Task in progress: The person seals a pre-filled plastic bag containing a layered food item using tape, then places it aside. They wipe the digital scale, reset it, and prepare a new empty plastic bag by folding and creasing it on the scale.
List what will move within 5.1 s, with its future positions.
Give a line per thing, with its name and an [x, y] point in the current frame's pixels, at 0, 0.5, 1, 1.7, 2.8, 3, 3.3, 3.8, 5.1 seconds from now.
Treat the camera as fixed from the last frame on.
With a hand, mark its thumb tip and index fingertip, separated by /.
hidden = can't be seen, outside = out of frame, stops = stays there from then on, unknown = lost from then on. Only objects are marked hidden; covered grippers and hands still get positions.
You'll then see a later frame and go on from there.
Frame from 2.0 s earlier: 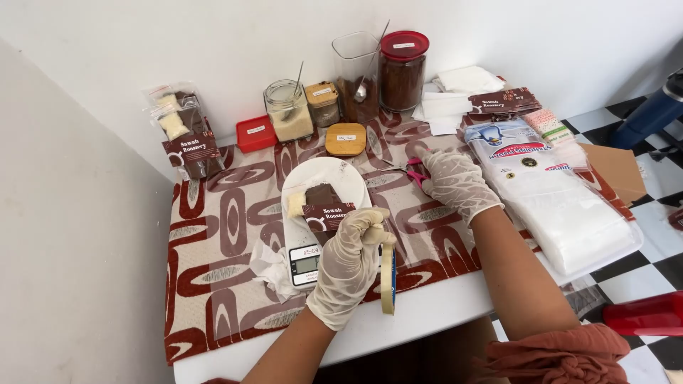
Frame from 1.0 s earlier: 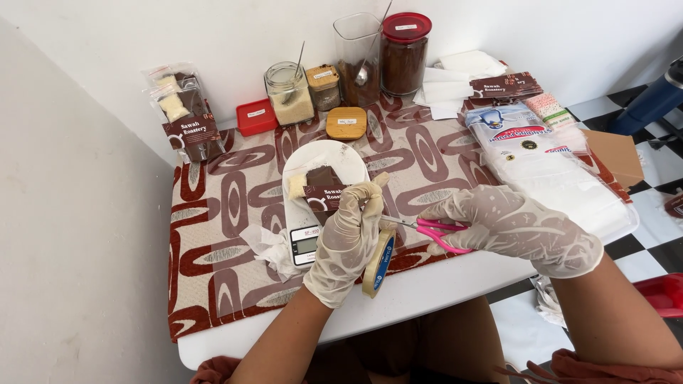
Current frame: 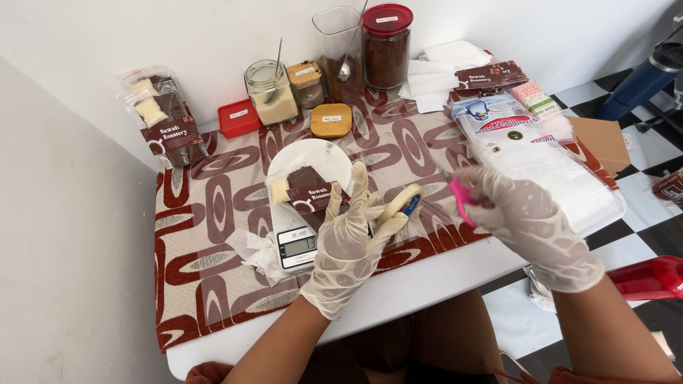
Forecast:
pink-handled scissors: [459, 195] [416, 198] [401, 194] [391, 196] stops
roll of clear tape: [399, 208] [373, 186] [369, 180] [353, 181] [403, 142] [411, 136] stops
filled coffee pouch with brown label: [307, 194] [307, 194] [307, 194] [307, 194] [307, 194] [307, 194] [307, 194] [298, 211] [300, 210]
left hand: [402, 218]/[368, 186] [390, 207]/[342, 177] [387, 204]/[344, 190] [392, 207]/[344, 187] [242, 204]/[211, 161] [238, 211]/[204, 173] [261, 255]/[234, 213] [290, 235]/[269, 226] [279, 221]/[256, 220]
right hand: [459, 208]/[451, 188] [422, 203]/[433, 199] [410, 193]/[411, 196] [388, 178]/[397, 179] [359, 97]/[359, 93] [326, 155]/[328, 120] [315, 179]/[318, 142] [310, 190]/[315, 143] [294, 216]/[309, 134]

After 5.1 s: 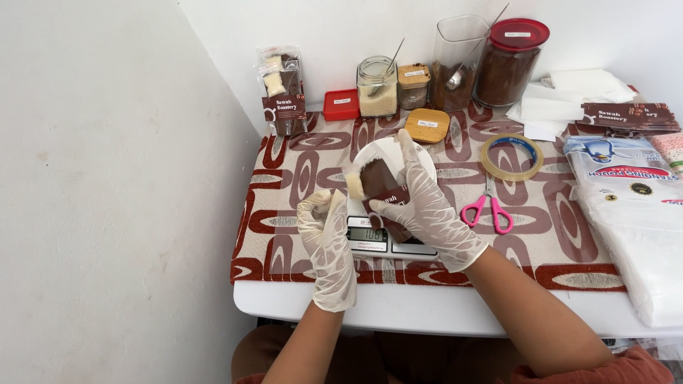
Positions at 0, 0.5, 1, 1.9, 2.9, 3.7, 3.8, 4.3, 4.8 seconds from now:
filled coffee pouch with brown label: [382, 194] [372, 176] [378, 181] [389, 178] [409, 163] [395, 181] [397, 181] [388, 178] [378, 174]
left hand: [352, 204]/[333, 197] [361, 201]/[351, 193] [366, 206]/[341, 195] [359, 199]/[341, 189] [261, 214]/[240, 200] [373, 210]/[367, 204] [378, 216]/[365, 210] [373, 206]/[358, 220] [376, 197]/[353, 206]
right hand: [368, 203]/[403, 132] [360, 185]/[408, 120] [366, 187]/[391, 126] [360, 196]/[423, 116] [391, 186]/[458, 102] [377, 206]/[438, 116] [378, 208]/[438, 118] [383, 198]/[406, 125] [383, 204]/[377, 152]

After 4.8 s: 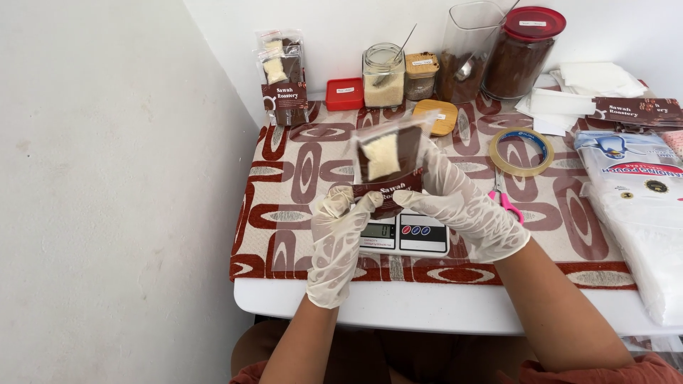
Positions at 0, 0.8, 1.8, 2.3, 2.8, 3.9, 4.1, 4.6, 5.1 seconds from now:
filled coffee pouch with brown label: [391, 169] [368, 170] [285, 96] [287, 100] stops
crumpled white tissue: [322, 216] [322, 216] [322, 216] [322, 216] [322, 216] [337, 263] [418, 198] [367, 161] [430, 125]
left hand: [385, 192]/[362, 201] [336, 184]/[372, 186] [277, 135]/[261, 117] [313, 143]/[298, 130] [304, 154]/[292, 124] [344, 259]/[330, 233] [373, 250]/[354, 219] [403, 277]/[370, 232] [399, 272]/[360, 231]
right hand: [394, 200]/[388, 145] [361, 185]/[353, 159] [283, 106]/[296, 89] [293, 110]/[311, 98] [345, 155]/[359, 149] [357, 275]/[351, 248] [413, 204]/[416, 200] [383, 181]/[377, 159] [431, 148]/[419, 136]

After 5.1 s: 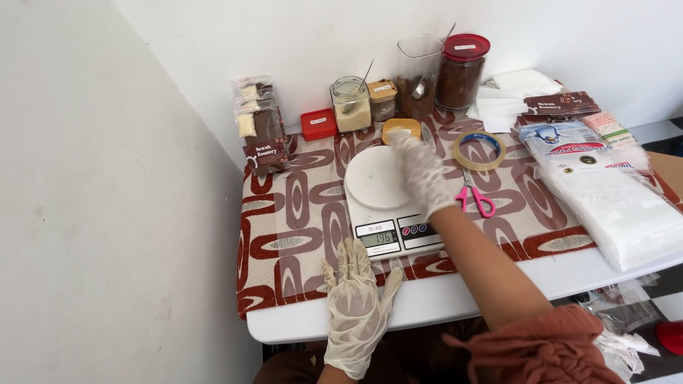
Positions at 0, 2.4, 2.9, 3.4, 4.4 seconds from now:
crumpled white tissue: [397, 139] [378, 234] [362, 245] [351, 193] [384, 178]
left hand: [399, 272]/[357, 241] [358, 270]/[348, 255] [356, 272]/[342, 253] [384, 276]/[375, 245] [389, 268]/[347, 240]
right hand: [402, 159]/[390, 150] [384, 240]/[378, 241] [377, 261]/[361, 248] [360, 203]/[356, 201] [385, 180]/[383, 172]

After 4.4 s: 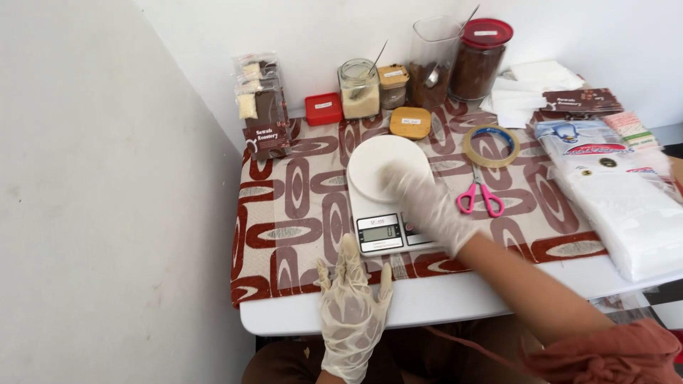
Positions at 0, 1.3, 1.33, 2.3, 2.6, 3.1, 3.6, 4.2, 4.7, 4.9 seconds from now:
crumpled white tissue: [388, 174] [434, 197] [449, 182] [346, 245] [356, 243] [352, 238] [341, 235] [400, 215] [458, 184] [393, 229]
white digital scale: [393, 194] [393, 194] [393, 194] [393, 194] [402, 195] [397, 192] [432, 166] [458, 163] [514, 129] [498, 138]
left hand: [388, 268]/[347, 239] [379, 278]/[360, 242] [380, 276]/[357, 241] [354, 249]/[348, 231] [360, 252]/[352, 245] [361, 259]/[339, 244] [344, 257]/[324, 241] [391, 218]/[395, 206] [466, 188]/[472, 181] [384, 243]/[391, 235]
right hand: [390, 177]/[388, 167] [439, 209]/[435, 206] [454, 198]/[452, 202] [345, 247]/[342, 248] [428, 228]/[449, 203] [421, 232]/[447, 207] [471, 179]/[477, 176] [510, 183]/[504, 187] [570, 163]/[560, 166] [552, 163]/[541, 158]

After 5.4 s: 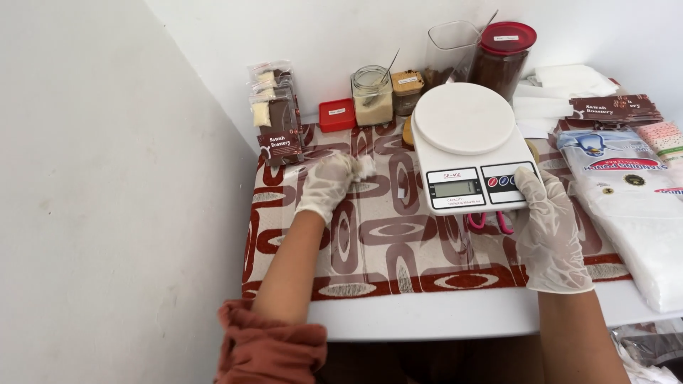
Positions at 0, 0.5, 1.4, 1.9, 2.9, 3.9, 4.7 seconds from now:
crumpled white tissue: [365, 167] [324, 249] [453, 159] [394, 154] [345, 171] [346, 184] [346, 184]
white digital scale: [473, 148] [474, 155] [535, 128] [532, 132] [397, 184] [390, 194] [390, 194]
left hand: [349, 172]/[355, 177] [310, 259]/[312, 257] [446, 177]/[449, 180] [390, 173]/[388, 167] [350, 175]/[338, 167] [389, 236]/[389, 235] [606, 220]/[576, 173]
right hand: [523, 172]/[521, 171] [524, 181]/[523, 177] [579, 171]/[572, 172] [585, 171]/[579, 168] [434, 193]/[439, 193] [456, 244]/[463, 214] [597, 203]/[613, 188]

